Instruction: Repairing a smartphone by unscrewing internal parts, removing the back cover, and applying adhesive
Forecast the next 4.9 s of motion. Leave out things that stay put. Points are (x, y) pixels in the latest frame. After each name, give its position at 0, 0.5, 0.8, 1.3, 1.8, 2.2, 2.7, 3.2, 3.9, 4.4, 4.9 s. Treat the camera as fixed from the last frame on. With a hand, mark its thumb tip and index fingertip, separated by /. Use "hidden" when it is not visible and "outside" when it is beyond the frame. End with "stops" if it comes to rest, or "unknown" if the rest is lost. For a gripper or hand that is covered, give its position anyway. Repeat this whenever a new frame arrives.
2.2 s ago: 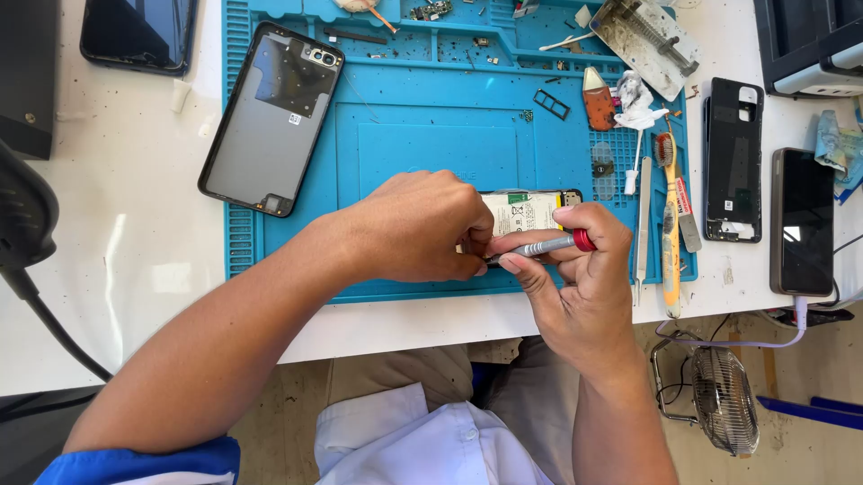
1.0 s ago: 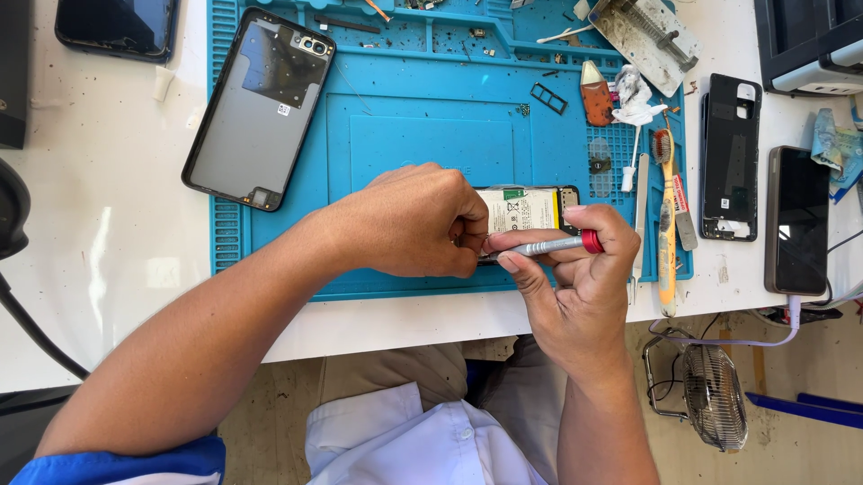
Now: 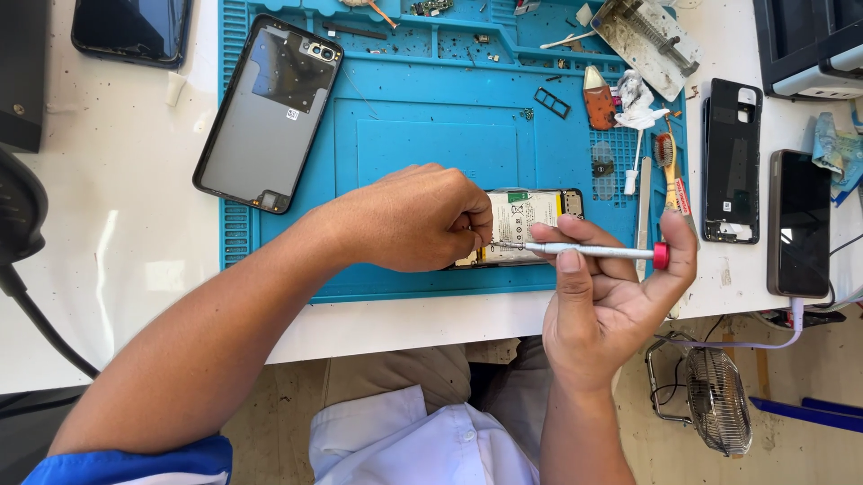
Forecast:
silver precision screwdriver with red cap: (580, 251) (581, 252) (579, 250) (578, 251) (555, 266) (533, 266) (511, 258) (512, 257) (515, 240) (517, 242) (520, 245)
left hand: (455, 235)/(472, 250) (459, 235)/(469, 253) (459, 236)/(470, 252) (456, 235)/(475, 252) (452, 220)/(466, 210) (452, 211)/(438, 191) (452, 214)/(437, 196) (448, 217)/(435, 202) stops
right hand: (571, 254)/(662, 221) (571, 258)/(657, 230) (570, 256)/(650, 228) (568, 256)/(648, 227) (539, 271)/(630, 231) (512, 274)/(602, 226) (493, 265)/(559, 218) (493, 263)/(564, 218) (501, 236)/(567, 196) (504, 232)/(568, 196) (502, 240)/(568, 207)

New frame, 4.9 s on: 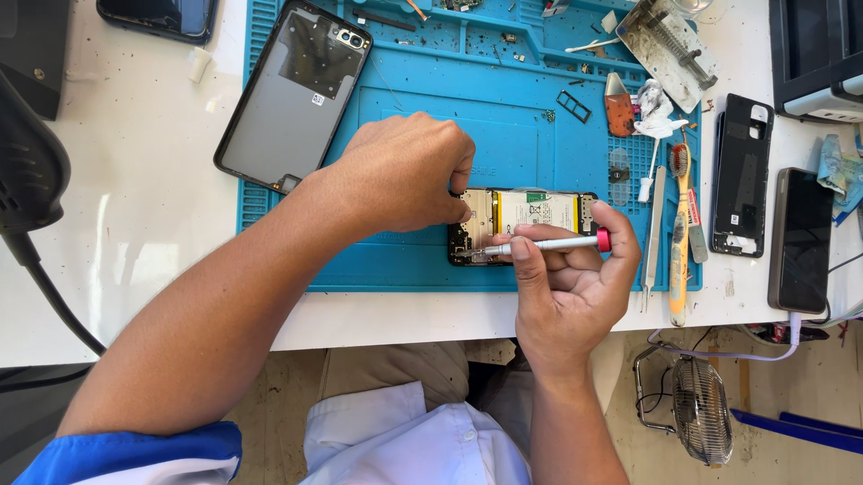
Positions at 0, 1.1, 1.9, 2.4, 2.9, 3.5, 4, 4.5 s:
silver precision screwdriver with red cap: (541, 245) hidden hidden (513, 235) (508, 229) (560, 220) (585, 224) (603, 227)
left hand: (461, 216)/(449, 197) (409, 198)/(400, 183) (429, 204)/(441, 190) (455, 215)/(435, 190) (456, 213)/(439, 188) (453, 230)/(467, 221) (491, 230)/(495, 237) (509, 202)/(501, 217)
right hand: (523, 239)/(591, 210) (497, 238)/(492, 198) (495, 254)/(492, 215) (468, 251)/(516, 203) (486, 241)/(512, 192) (545, 216)/(617, 179) (564, 214)/(635, 192) (596, 217)/(666, 208)

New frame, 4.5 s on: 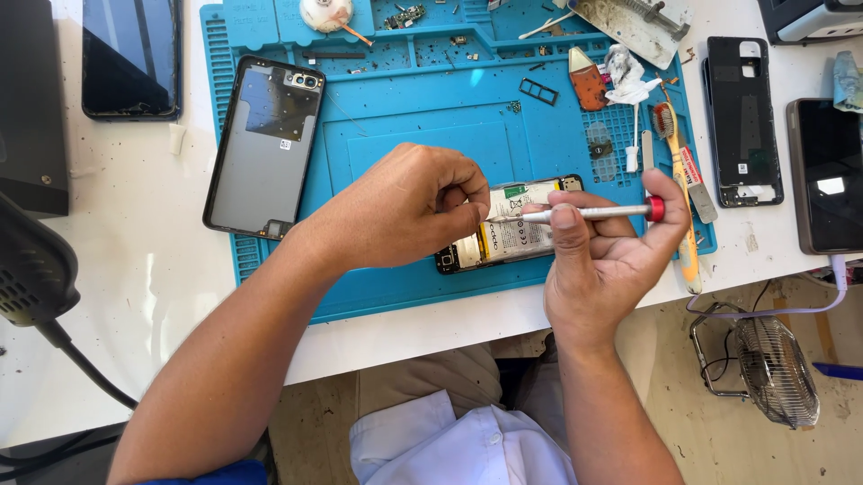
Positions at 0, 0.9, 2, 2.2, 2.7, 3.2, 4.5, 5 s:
silver precision screwdriver with red cap: (576, 214) (591, 214) (529, 190) (521, 185) (487, 152) (493, 148) stops
left hand: (477, 207)/(473, 223) (489, 203)/(485, 216) (450, 187)/(436, 205) (448, 185)/(437, 206) (440, 192)/(436, 205) (442, 189)/(435, 200) (450, 197)/(458, 197) (448, 192)/(448, 201)
right hand: (564, 207)/(638, 182) (571, 208)/(663, 189) (505, 189)/(568, 151) (494, 191)/(545, 143) (463, 170)/(474, 112) (458, 165)/(492, 110) (481, 169)/(494, 99) (464, 167)/(492, 99)

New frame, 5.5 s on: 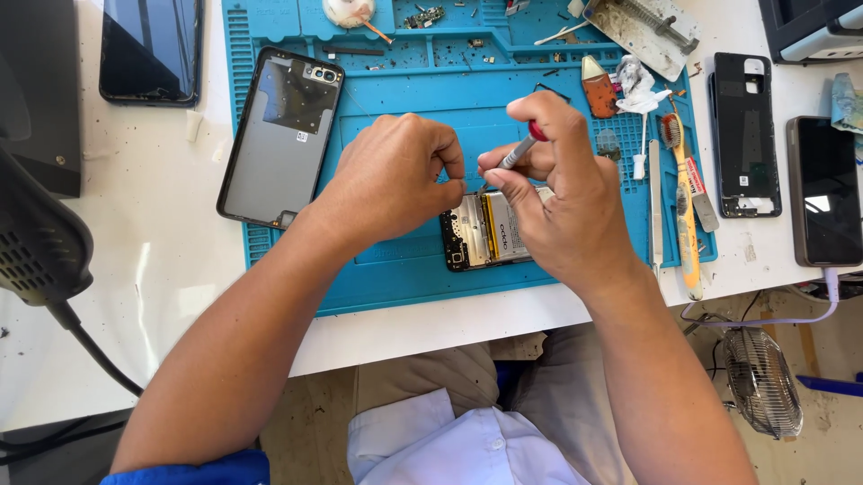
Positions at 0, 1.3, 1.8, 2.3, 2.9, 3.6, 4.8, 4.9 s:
silver precision screwdriver with red cap: (514, 156) (563, 176) (561, 183) (517, 208) (505, 204) (489, 166) (479, 166) (479, 168)
left hand: (451, 185)/(450, 187) (471, 179)/(476, 199) (472, 184)/(476, 202) (437, 180)/(409, 186) (439, 198)/(412, 192) (421, 190)/(414, 192) (445, 203)/(415, 186) (445, 203)/(415, 186)
right hand: (490, 172)/(517, 110) (547, 171)/(622, 146) (542, 176)/(612, 155) (496, 212)/(554, 179) (481, 222)/(524, 177) (445, 200)/(469, 126) (465, 184)/(467, 129) (462, 185)/(468, 133)

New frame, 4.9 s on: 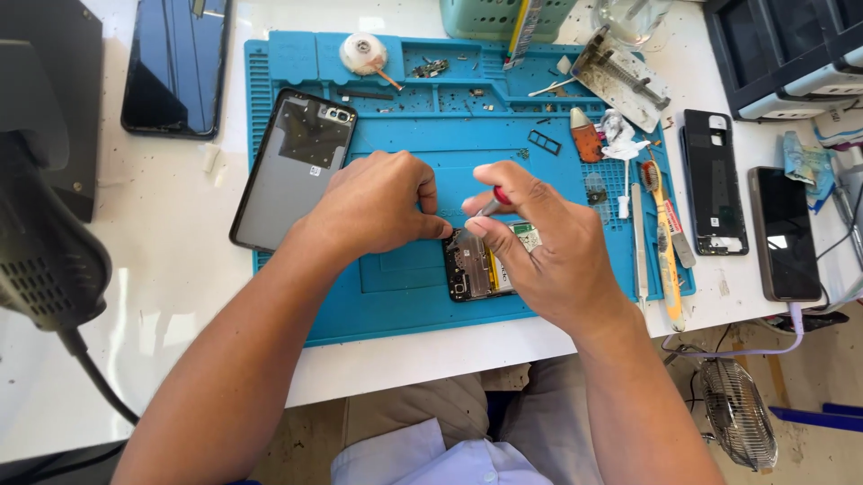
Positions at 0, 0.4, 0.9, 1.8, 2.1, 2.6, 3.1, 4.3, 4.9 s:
silver precision screwdriver with red cap: (489, 207) (564, 218) (630, 263) (618, 307) (630, 304) (615, 259) (617, 243) (621, 251) (621, 251)
left hand: (448, 237)/(420, 220) (452, 235)/(425, 219) (459, 238)/(443, 235) (460, 228)/(444, 234) (451, 228)/(443, 234) (449, 227)/(443, 235) (482, 246)/(480, 218) (494, 311)/(522, 243) (505, 305)/(522, 231)
right hand: (472, 222)/(481, 176) (564, 222)/(609, 180) (641, 261)/(686, 246) (647, 286)/(679, 241) (628, 288)/(664, 241) (612, 261)/(640, 203) (612, 256)/(634, 210) (531, 283)/(558, 192) (529, 286)/(553, 212)

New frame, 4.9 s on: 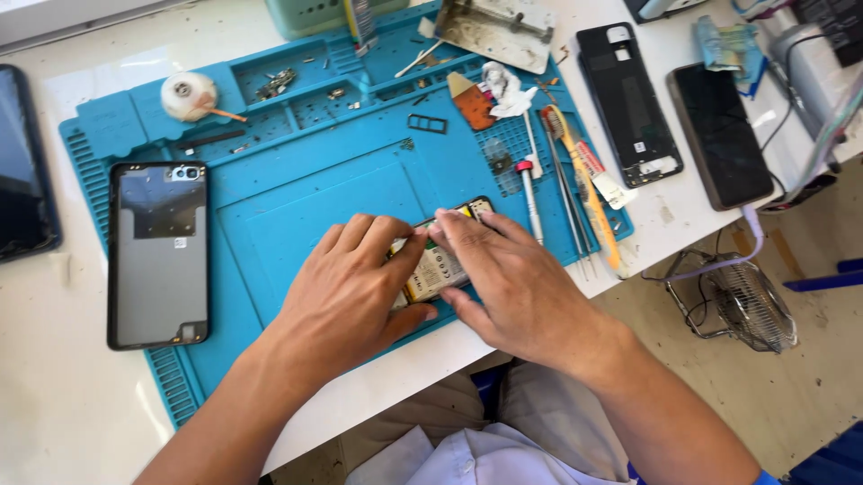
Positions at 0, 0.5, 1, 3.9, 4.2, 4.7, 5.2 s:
left hand: (430, 315)/(422, 236) (434, 312)/(421, 239) (441, 317)/(428, 243) (434, 299)/(419, 262) (433, 297)/(426, 258) (416, 295)/(423, 259) (415, 298)/(424, 259)
right hand: (442, 293)/(436, 213) (814, 156)/(824, 136) outside (732, 56)/(730, 30) (486, 192)/(481, 154) (435, 224)/(427, 200) (429, 239)/(435, 222)

